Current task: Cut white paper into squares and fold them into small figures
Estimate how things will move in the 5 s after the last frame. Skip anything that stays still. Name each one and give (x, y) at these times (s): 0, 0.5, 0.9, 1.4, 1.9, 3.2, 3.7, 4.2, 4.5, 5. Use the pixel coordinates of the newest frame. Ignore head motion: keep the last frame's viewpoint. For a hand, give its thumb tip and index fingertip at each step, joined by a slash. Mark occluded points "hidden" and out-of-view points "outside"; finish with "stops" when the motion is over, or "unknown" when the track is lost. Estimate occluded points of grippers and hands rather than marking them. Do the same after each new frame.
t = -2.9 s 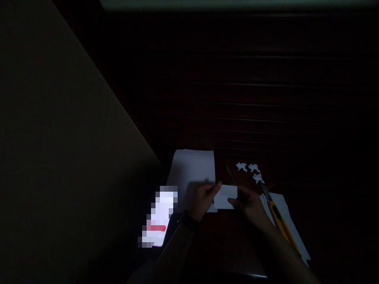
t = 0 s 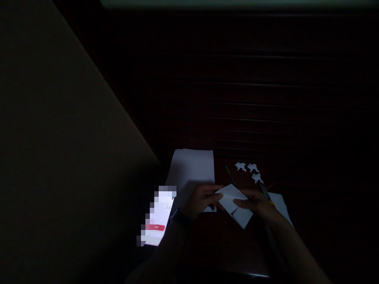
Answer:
small folded white paper: (235, 205) (234, 203) (227, 196) (226, 196) (228, 192) (223, 190) (224, 210) (225, 205) stops
left hand: (223, 195)/(227, 188) (218, 189)/(223, 186) (222, 188)/(221, 189) (226, 191)/(222, 191) (225, 190)/(224, 188) (222, 187)/(220, 180) (229, 195)/(232, 195) (230, 198)/(230, 192) (230, 196)/(229, 191) (229, 195)/(230, 191)
right hand: (238, 201)/(230, 193) (238, 199)/(233, 193) (236, 197)/(229, 192) (232, 191)/(229, 185) (235, 189)/(232, 181) (230, 195)/(229, 184) (242, 196)/(238, 193) (240, 194)/(240, 196) (239, 191)/(237, 192) (238, 190)/(236, 190)

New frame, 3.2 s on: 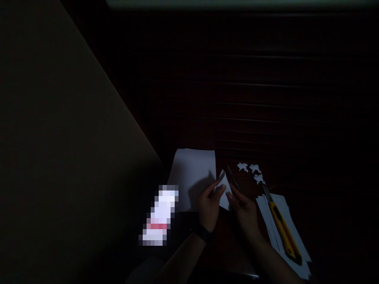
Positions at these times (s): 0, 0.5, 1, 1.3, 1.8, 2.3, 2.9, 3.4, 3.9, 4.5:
small folded white paper: (224, 190) (226, 210) (227, 206) (227, 205) (227, 207) (228, 209) (229, 209) (231, 210) stops
left hand: (224, 188)/(222, 180) (231, 196)/(234, 196) (232, 199)/(232, 193) (231, 197)/(231, 192) (230, 196)/(232, 192) (233, 198)/(233, 193) (235, 200)/(235, 194) (236, 200)/(235, 193) (233, 197)/(234, 192) (236, 199)/(235, 192)
right hand: (231, 195)/(230, 185) (244, 197)/(240, 194) (242, 195)/(241, 197) (240, 192)/(239, 192) (240, 191)/(238, 191) (239, 192)/(237, 192) (241, 193)/(240, 192) (241, 190)/(241, 190) (238, 189)/(237, 191) (240, 189)/(239, 189)

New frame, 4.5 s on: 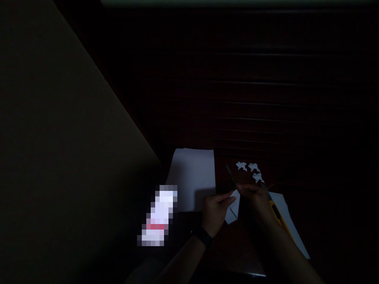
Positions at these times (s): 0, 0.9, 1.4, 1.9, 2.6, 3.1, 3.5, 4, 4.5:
small folded white paper: (232, 207) (232, 207) (226, 203) (227, 203) (233, 210) (229, 204) (226, 203) (225, 212) (222, 212)
left hand: (235, 198)/(235, 191) (234, 197)/(233, 192) (225, 192)/(224, 187) (225, 192)/(224, 187) (234, 198)/(233, 193) (229, 194)/(228, 189) (225, 191)/(224, 187) (224, 190)/(225, 194) (219, 187)/(220, 192)
right hand: (239, 187)/(238, 187) (236, 189)/(237, 195) (230, 194)/(231, 199) (230, 194)/(231, 199) (237, 188)/(238, 191) (233, 191)/(233, 195) (230, 193)/(230, 199) (227, 202)/(231, 210) (227, 205)/(230, 212)

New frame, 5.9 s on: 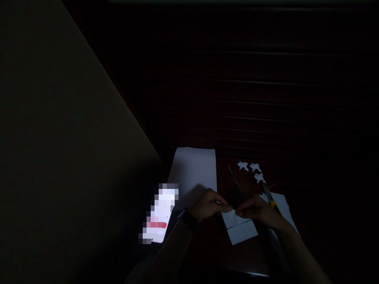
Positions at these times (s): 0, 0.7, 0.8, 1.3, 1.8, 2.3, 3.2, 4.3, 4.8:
small folded white paper: (239, 226) (237, 233) (236, 233) (237, 206) (249, 220) (253, 207) (232, 192) (232, 192) (238, 200)
left hand: (233, 209)/(232, 212) (231, 213)/(231, 215) (230, 213)/(230, 214) (230, 196)/(232, 201) (234, 214)/(235, 221) (222, 194)/(226, 195) (232, 202)/(231, 183) (227, 198)/(228, 183) (229, 203)/(229, 186)
right hand: (239, 214)/(247, 223) (248, 225)/(251, 230) (251, 226)/(252, 231) (240, 196)/(237, 194) (246, 204)/(248, 207) (253, 194)/(254, 197) (244, 189)/(241, 179) (246, 189)/(242, 183) (246, 194)/(244, 200)

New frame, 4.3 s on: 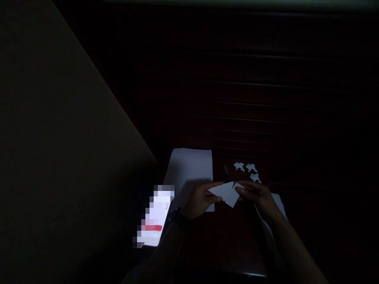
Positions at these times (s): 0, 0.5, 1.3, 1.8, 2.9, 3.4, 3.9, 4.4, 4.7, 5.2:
small folded white paper: (228, 192) (234, 200) (232, 194) (231, 203) (234, 183) (228, 181) (234, 226) (225, 204) (224, 202) (224, 214)
left hand: (223, 199)/(224, 183) (225, 204)/(226, 187) (220, 192)/(219, 184) (226, 201)/(227, 195) (217, 188)/(219, 190) (217, 186)/(218, 189) (228, 205)/(228, 202) (224, 195)/(225, 200) (221, 192)/(221, 198) (223, 202)/(223, 205)
right hand: (242, 189)/(238, 183) (242, 194)/(240, 200) (246, 191)/(245, 179) (242, 187)/(242, 178) (237, 191)/(239, 194) (243, 186)/(240, 182) (234, 206)/(233, 207) (240, 188)/(241, 195) (242, 191)/(240, 193) (246, 211)/(239, 203)

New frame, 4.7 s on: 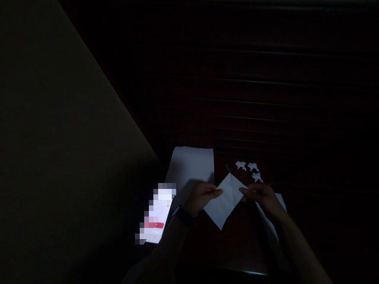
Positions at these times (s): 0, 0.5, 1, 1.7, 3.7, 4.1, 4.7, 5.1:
small folded white paper: (226, 200) (225, 213) (225, 206) (224, 213) (228, 198) (228, 218) (228, 208) (224, 200)
left hand: (222, 191)/(222, 196) (225, 200)/(225, 204) (224, 195)/(227, 195) (223, 199)/(226, 193) (224, 187)/(226, 184) (233, 197)/(235, 197) (229, 194)/(228, 189) (225, 189)/(225, 183)
right hand: (244, 190)/(241, 192) (247, 210)/(241, 201) (239, 197)/(236, 185) (244, 200)/(238, 195) (231, 192)/(230, 188) unknown

